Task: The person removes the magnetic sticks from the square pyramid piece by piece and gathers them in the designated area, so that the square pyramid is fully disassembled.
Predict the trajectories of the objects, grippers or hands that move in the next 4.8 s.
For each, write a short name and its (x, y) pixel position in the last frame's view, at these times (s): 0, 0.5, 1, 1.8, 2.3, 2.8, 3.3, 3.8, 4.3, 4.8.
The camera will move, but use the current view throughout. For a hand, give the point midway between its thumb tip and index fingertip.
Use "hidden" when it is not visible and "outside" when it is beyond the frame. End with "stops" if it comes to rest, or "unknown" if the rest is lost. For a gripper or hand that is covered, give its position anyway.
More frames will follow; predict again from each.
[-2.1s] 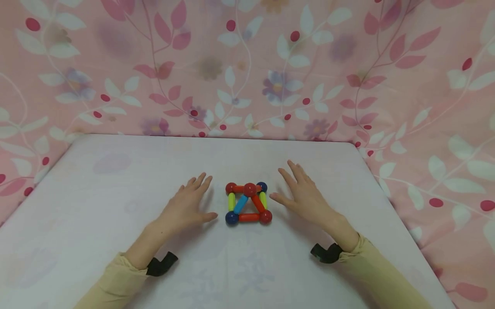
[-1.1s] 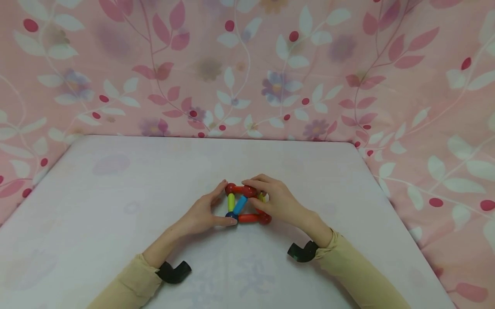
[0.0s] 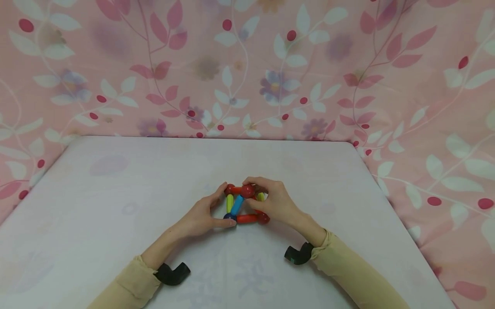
red magnetic ball: (248, 191) (250, 190) (262, 185) (266, 184) (268, 183) (269, 182) (271, 177) (272, 176) (277, 170) (281, 161)
red magnetic stick: (258, 211) (259, 209) (262, 204) (265, 202) stops
right hand: (242, 195) (246, 194) (254, 190) (261, 188) (263, 188) (264, 186) (265, 181) (268, 178) (273, 171) (278, 162)

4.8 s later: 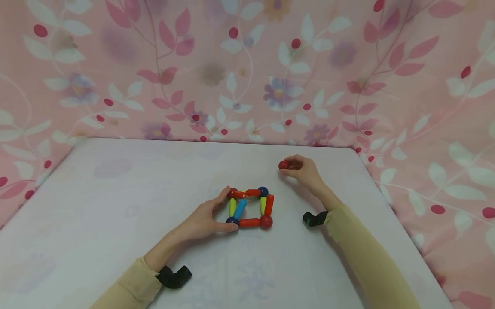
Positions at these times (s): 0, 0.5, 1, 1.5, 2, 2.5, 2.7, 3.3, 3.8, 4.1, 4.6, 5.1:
right hand: (281, 167) (283, 163) (282, 162) (282, 161) (282, 161) (283, 161) (283, 161) (283, 161) (290, 161) (281, 172) (268, 194) (263, 206)

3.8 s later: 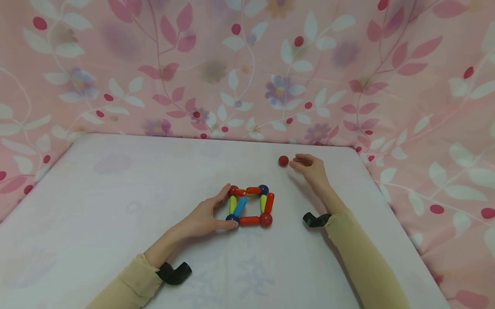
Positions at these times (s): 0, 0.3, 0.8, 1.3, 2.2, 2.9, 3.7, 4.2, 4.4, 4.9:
red magnetic stick: (269, 203) (269, 203) (269, 203) (270, 202) (270, 202) (274, 203) (278, 205) stops
right hand: (291, 159) (282, 170) (268, 192) (264, 204) (263, 210) (267, 211) stops

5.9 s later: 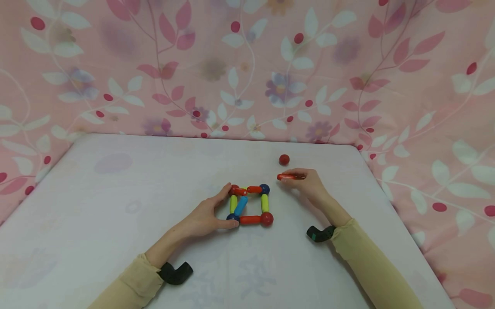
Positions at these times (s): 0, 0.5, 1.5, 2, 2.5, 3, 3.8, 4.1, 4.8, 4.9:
right hand: (282, 178) (285, 172) (289, 168) (289, 168) (291, 168) (291, 167) (294, 163) (281, 166) (258, 187) (257, 188)

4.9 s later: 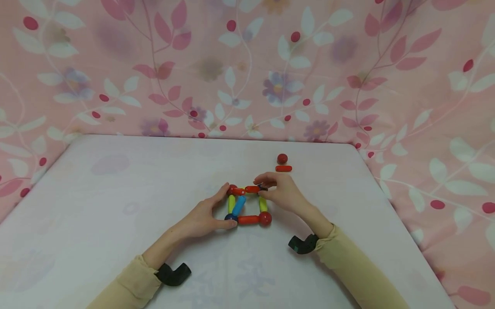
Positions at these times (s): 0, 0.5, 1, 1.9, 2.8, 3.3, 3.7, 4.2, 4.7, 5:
red magnetic stick: (252, 189) (253, 189) (252, 188) (265, 184) (277, 184) (277, 184) (277, 184) (277, 186) (277, 186) (283, 178)
right hand: (255, 188) (253, 189) (252, 190) (258, 189) (267, 187) (266, 189) (266, 189) (267, 189) (267, 190) (272, 182)

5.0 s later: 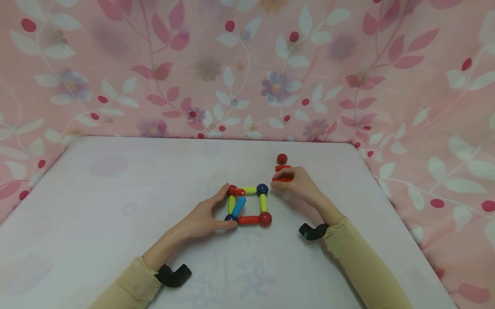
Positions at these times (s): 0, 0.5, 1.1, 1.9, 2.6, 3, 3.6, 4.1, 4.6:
red magnetic stick: (282, 179) (294, 163) (287, 174) stops
right hand: (271, 182) (287, 163) (288, 171) (290, 174) (291, 174) (291, 173) (291, 174) (289, 163) (242, 190)

